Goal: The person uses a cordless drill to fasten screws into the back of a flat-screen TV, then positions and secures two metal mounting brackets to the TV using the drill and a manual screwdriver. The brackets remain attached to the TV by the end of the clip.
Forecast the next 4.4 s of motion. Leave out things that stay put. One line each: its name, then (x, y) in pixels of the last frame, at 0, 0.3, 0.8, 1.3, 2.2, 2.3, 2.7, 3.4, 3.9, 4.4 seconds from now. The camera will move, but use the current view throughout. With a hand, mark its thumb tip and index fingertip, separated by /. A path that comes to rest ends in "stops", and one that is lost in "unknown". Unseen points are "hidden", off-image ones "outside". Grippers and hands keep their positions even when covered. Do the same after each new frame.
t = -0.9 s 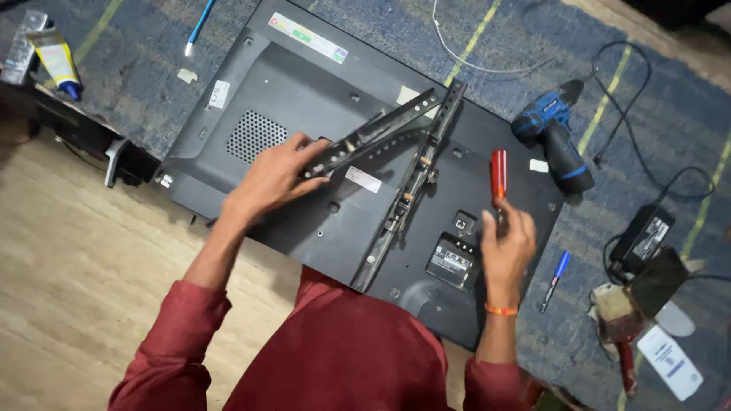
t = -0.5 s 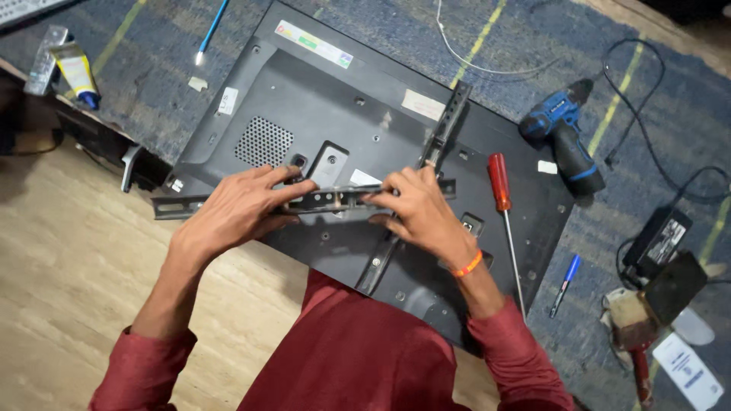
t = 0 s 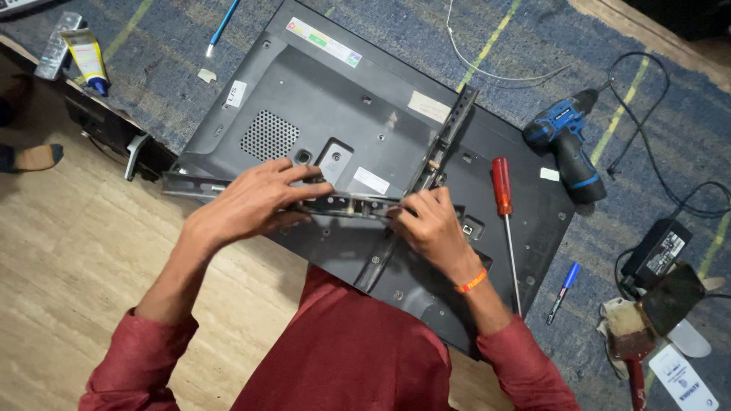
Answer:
black metal mounting bracket: (314, 202) (317, 188) (308, 140) (357, 178) (371, 180) (370, 179) (370, 181) (358, 172) (360, 173) (352, 169)
left hand: (303, 221)/(331, 185) (297, 201)/(329, 175) (290, 130)/(325, 132) (353, 177)/(368, 192) (349, 231)/(351, 184) (345, 241)/(350, 181) (345, 242)/(350, 184) (317, 211)/(332, 211) (318, 212)/(330, 215) (319, 183)/(319, 184)
right hand: (391, 224)/(394, 214) (404, 227)/(411, 214) (436, 243)/(437, 236) (355, 235)/(358, 228) (357, 240)/(368, 223) (355, 242)/(365, 222) (355, 241)/(364, 222) (342, 225)/(347, 208) stops

